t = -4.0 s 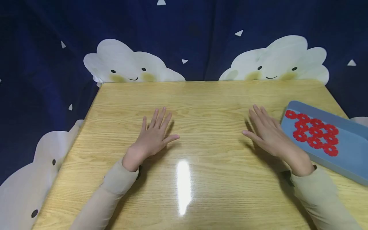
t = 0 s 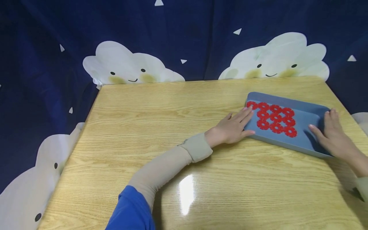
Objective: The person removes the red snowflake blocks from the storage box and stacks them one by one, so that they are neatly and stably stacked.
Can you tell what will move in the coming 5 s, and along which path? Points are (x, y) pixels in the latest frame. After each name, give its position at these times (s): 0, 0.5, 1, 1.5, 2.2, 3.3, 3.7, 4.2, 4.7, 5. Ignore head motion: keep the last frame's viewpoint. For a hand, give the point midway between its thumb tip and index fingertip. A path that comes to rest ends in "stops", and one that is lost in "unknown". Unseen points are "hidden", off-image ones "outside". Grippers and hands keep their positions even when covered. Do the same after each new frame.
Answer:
blue plastic storage tray: (289, 124) (273, 122) (260, 120) (246, 119) (227, 119) (212, 121) stops
left hand: (256, 122) (243, 122) unknown
right hand: (322, 119) (304, 115) (288, 112) (273, 110) (253, 109) (237, 113) (237, 114) (227, 121) (220, 128) (218, 129)

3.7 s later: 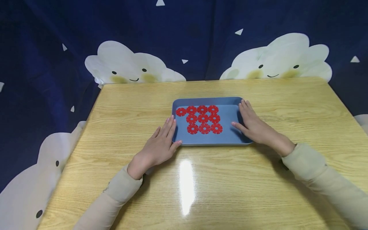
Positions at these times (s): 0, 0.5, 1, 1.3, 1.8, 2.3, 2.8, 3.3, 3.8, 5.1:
red snowflake block: (217, 128) (217, 128) (217, 128) (217, 128) (216, 129) (217, 129) (227, 121) (254, 114) (274, 117) (278, 120)
right hand: (237, 114) (227, 122) (220, 128) (219, 129) (218, 129) (218, 130) (230, 121) (256, 114) (276, 117) (278, 117)

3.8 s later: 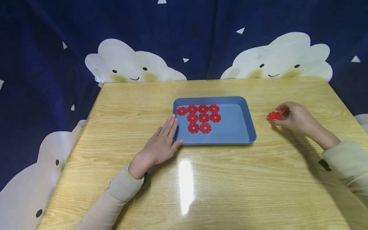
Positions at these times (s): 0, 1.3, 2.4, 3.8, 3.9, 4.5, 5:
red snowflake block: (215, 118) (215, 118) (215, 118) (218, 116) (219, 116) (233, 111) (255, 111)
right hand: (277, 117) (279, 116) (223, 117) (221, 117) (222, 116) (237, 111) (258, 112)

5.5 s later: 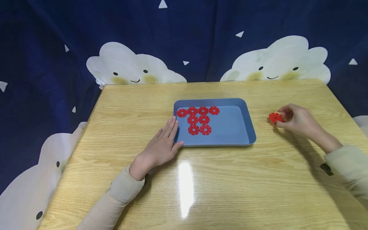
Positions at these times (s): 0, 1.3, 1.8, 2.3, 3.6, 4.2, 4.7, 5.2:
right hand: (279, 119) (282, 122) (283, 119) (283, 121) (230, 109) (218, 111) stops

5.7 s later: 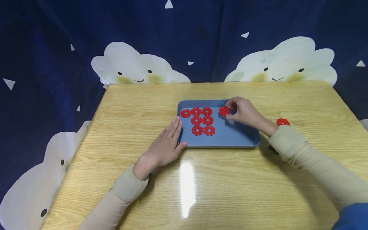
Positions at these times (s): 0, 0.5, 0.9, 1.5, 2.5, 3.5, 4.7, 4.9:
red snowflake block: (224, 111) (238, 111) (254, 111) (277, 117) (283, 123) stops
right hand: (228, 112) (242, 111) (258, 113) (282, 119) (287, 125) (274, 116) (214, 129) (213, 130)

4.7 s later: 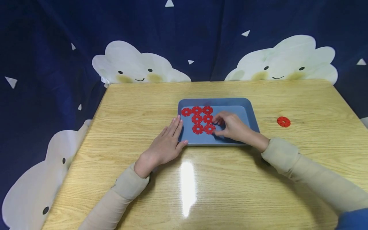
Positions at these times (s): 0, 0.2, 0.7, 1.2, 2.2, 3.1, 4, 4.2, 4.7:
red snowflake block: (210, 128) (210, 128) (210, 128) (210, 128) (226, 119) (270, 115) (285, 120) stops
right hand: (214, 128) (213, 129) (212, 130) (212, 129) (230, 119) (273, 116) (289, 121) stops

